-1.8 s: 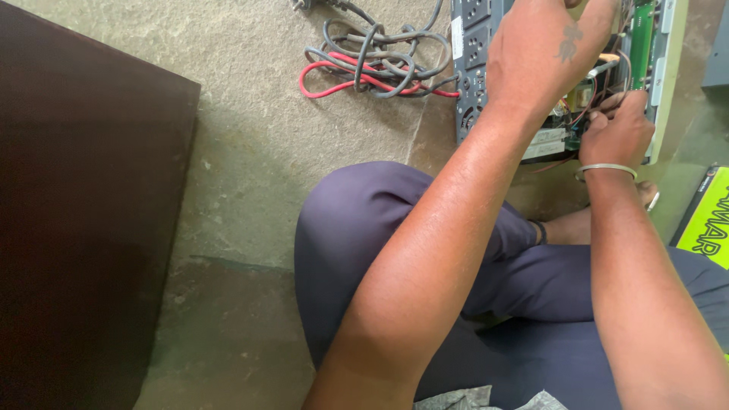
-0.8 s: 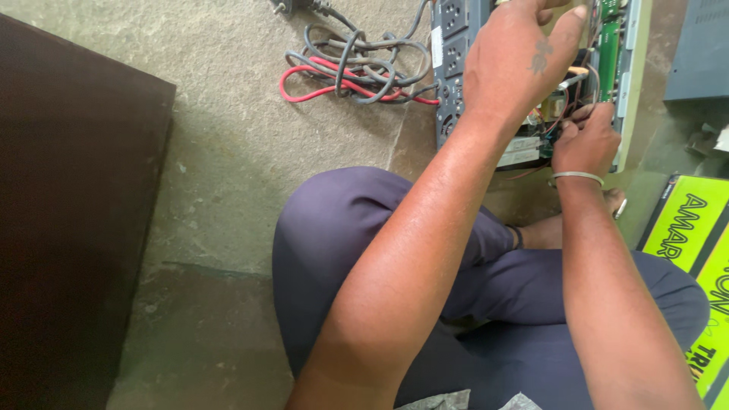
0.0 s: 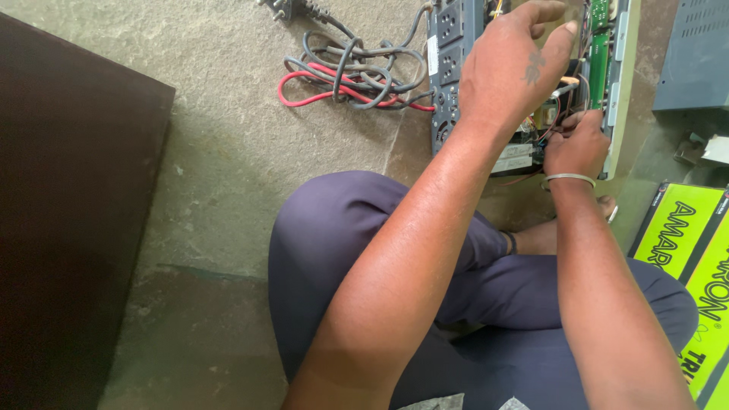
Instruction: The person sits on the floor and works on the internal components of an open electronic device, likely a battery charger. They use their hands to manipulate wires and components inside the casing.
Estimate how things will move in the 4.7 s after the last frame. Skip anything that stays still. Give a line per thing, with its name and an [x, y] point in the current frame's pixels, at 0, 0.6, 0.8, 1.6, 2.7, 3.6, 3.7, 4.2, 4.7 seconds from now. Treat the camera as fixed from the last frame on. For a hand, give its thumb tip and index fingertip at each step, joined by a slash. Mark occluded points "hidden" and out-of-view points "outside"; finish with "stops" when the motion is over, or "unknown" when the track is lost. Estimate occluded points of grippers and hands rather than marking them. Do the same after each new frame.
open inverter chassis with transformer: [529, 82] [526, 89] [521, 93] [517, 80] [516, 82] [536, 92] [536, 92] [516, 89] [522, 98]
left hand: [568, 28]/[554, 10] [556, 16]/[528, 20] [551, 11]/[527, 20] outside/[534, 13] [553, 8]/[528, 22] [559, 23]/[539, 13] [566, 24]/[547, 6] [475, 153]/[448, 138] [464, 133]/[432, 130]
right hand: [558, 132]/[572, 124] [554, 134]/[567, 125] [553, 136]/[563, 126] [549, 129]/[563, 122] [553, 129]/[560, 117] [656, 140]/[663, 135] [645, 137]/[622, 163] [558, 164]/[560, 169] [552, 192]/[567, 163]

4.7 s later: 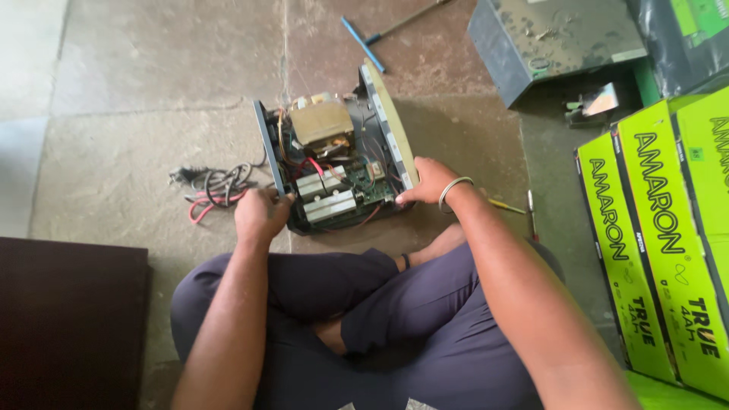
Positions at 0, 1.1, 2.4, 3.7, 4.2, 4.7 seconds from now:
open inverter chassis with transformer: [334, 155] [327, 149] [335, 136] stops
left hand: [291, 196]/[277, 203] [257, 152]/[249, 145] [253, 166]/[250, 161] [297, 137]/[308, 148] [342, 200]/[362, 203] [333, 183]/[348, 185]
right hand: [400, 200]/[409, 174] [544, 35]/[548, 28] [539, 46]/[545, 47] [426, 128]/[423, 132] [350, 210]/[341, 206] [342, 190]/[334, 182]

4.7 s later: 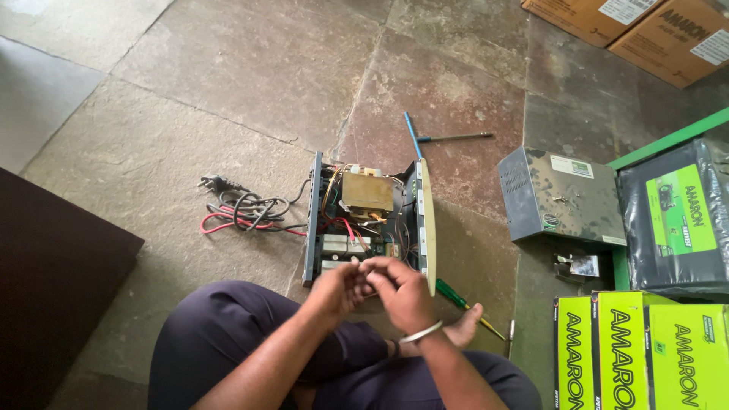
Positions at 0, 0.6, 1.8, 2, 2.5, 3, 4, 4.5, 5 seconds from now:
small metal bolt: [362, 268] [373, 270] [360, 244] hidden hidden hidden hidden hidden hidden
left hand: [353, 262]/[366, 269] [347, 240]/[344, 239] [340, 237]/[340, 237] [337, 242]/[342, 241] [335, 231]/[340, 230] [336, 233]/[334, 232] [335, 228]/[334, 231] [333, 228]/[331, 231] [352, 253]/[348, 251]
right hand: [373, 277]/[367, 267] [377, 272]/[374, 265] [363, 253]/[363, 247] [359, 250]/[360, 244] [354, 251]/[349, 247] [353, 251]/[348, 247] [354, 250]/[349, 246] [379, 250]/[377, 246] [375, 246]/[374, 241]

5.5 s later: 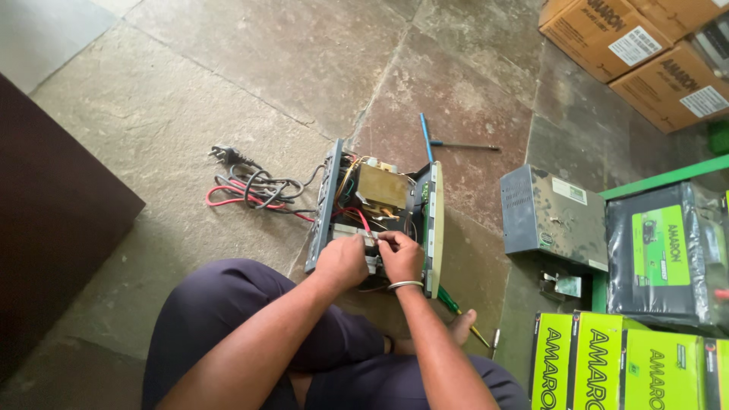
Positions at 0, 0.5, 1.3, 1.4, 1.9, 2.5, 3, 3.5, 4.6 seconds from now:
left hand: [359, 257]/[358, 252] [369, 251]/[366, 231] [359, 249]/[366, 234] [359, 247]/[366, 236] [374, 243]/[369, 241] [372, 239]/[366, 237] [362, 238]/[350, 229] [355, 235]/[349, 230] [346, 212]/[334, 205]
right hand: [381, 239]/[381, 235] [371, 248]/[379, 240] [378, 245]/[380, 238] [377, 246]/[377, 239] [377, 245]/[379, 232] [392, 245]/[396, 240] [498, 248]/[494, 236] [519, 244]/[513, 232] [493, 243]/[488, 236]

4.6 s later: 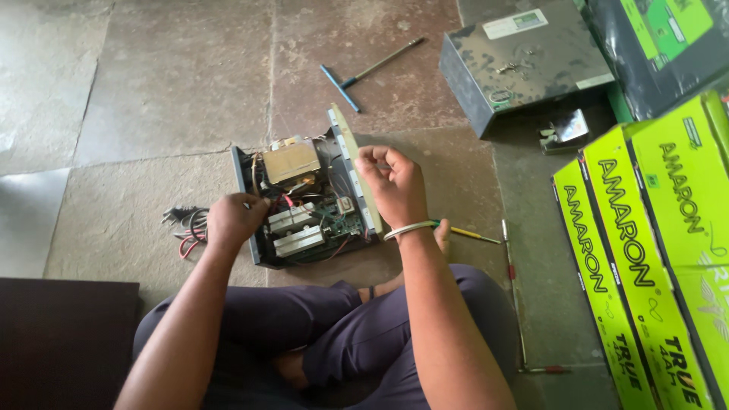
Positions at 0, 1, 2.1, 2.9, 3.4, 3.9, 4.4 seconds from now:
open inverter chassis with transformer: [304, 196] [304, 196] [318, 189] stops
left hand: [267, 202]/[258, 202] [268, 229]/[283, 200] [290, 212]/[265, 206] [288, 213]/[266, 206] [278, 203]/[270, 198] [286, 208]/[268, 201] [288, 210]/[271, 204]
right hand: [358, 161]/[360, 155] [323, 221]/[326, 210] [311, 240]/[316, 231] [312, 243]/[314, 233] [301, 254]/[299, 229] stops

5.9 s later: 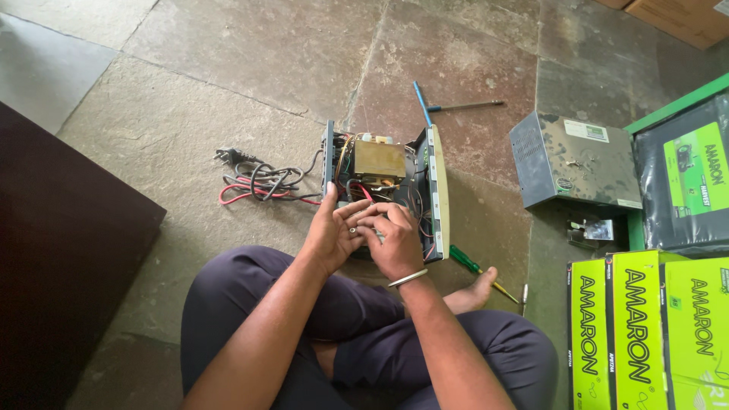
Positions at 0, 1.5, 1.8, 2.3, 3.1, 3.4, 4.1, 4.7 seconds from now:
open inverter chassis with transformer: [383, 191] [382, 191] [380, 191] [380, 193] [386, 191] [387, 189] [376, 189] [360, 193]
small metal bolt: [377, 235] [366, 219] hidden hidden hidden hidden hidden hidden
left hand: [329, 187]/[372, 201] [352, 202]/[313, 151] [350, 201]/[314, 153] [348, 201]/[314, 156] [349, 195]/[316, 155] [354, 197]/[319, 163] [347, 197]/[312, 167] [334, 204]/[297, 175]
right hand: [362, 229]/[362, 223] [365, 221]/[364, 220] [356, 208]/[358, 208] [352, 209]/[357, 207] [354, 205]/[357, 202] [354, 207]/[358, 202] [572, 192]/[577, 192] [578, 158]/[577, 149]

